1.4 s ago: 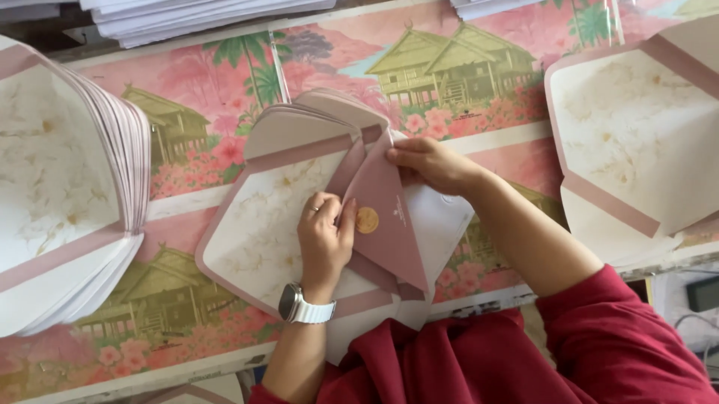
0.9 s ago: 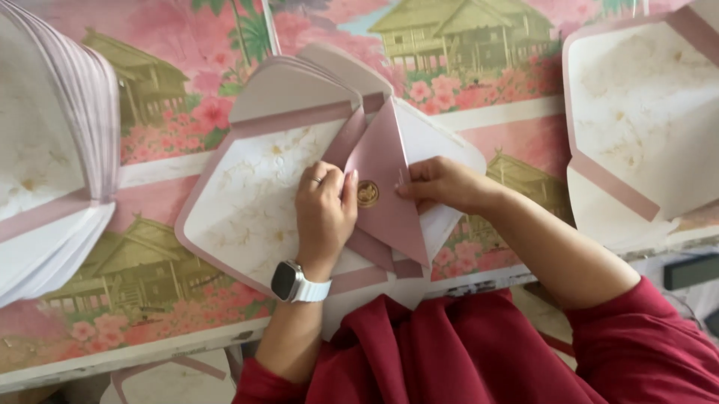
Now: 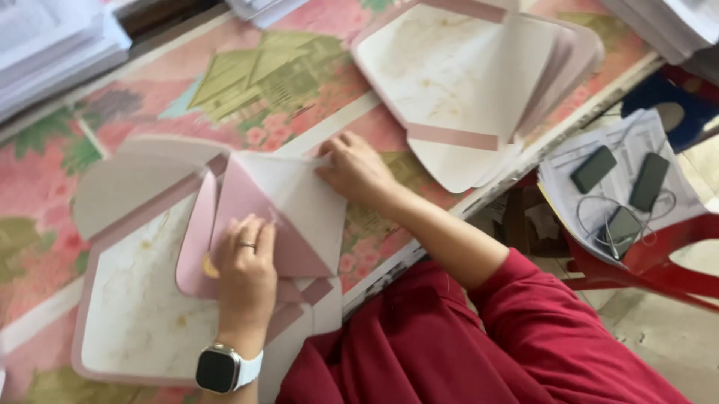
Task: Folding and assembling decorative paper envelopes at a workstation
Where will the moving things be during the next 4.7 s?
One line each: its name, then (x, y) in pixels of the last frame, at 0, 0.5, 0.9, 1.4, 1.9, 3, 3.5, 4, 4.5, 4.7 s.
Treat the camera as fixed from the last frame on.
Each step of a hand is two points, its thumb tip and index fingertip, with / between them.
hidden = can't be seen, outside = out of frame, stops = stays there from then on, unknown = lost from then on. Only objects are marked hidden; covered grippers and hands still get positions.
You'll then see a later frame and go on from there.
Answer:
stack of pink and white envelope blanks: (213, 264) (213, 254) (213, 254) (211, 249) (201, 250) (190, 256) (198, 264) (195, 277) (168, 283) (164, 285)
left hand: (263, 238)/(270, 221) (288, 240)/(289, 241) (302, 239)/(306, 214) (283, 246)/(289, 246) (228, 222)/(210, 240) (208, 224)/(210, 243) (221, 228)/(213, 225) (273, 245)/(271, 236) (276, 253)/(266, 244) (224, 246)/(220, 228)
right hand: (319, 170)/(320, 156) (312, 177)/(309, 154) (308, 173)/(307, 155) (261, 170)/(241, 146) (251, 235)/(205, 191) (275, 248)/(275, 251) (324, 164)/(326, 149) (323, 167)/(321, 153) (222, 193)/(205, 159) (220, 221)/(203, 186)

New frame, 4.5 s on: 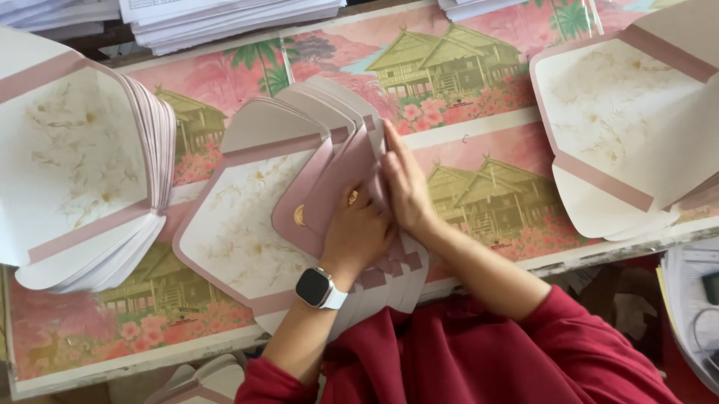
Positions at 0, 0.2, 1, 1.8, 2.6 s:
stack of pink and white envelope blanks: (312, 211) (312, 211) (307, 216) (315, 205) (363, 201)
left hand: (398, 224)/(390, 214) (367, 200)/(368, 184) (345, 181)/(336, 199) (348, 180)/(341, 192) (410, 222)/(408, 192)
right hand: (390, 155)/(385, 123) (373, 177)/(375, 143) (381, 152)/(376, 156) (405, 227)/(402, 226) (421, 213)/(418, 188)

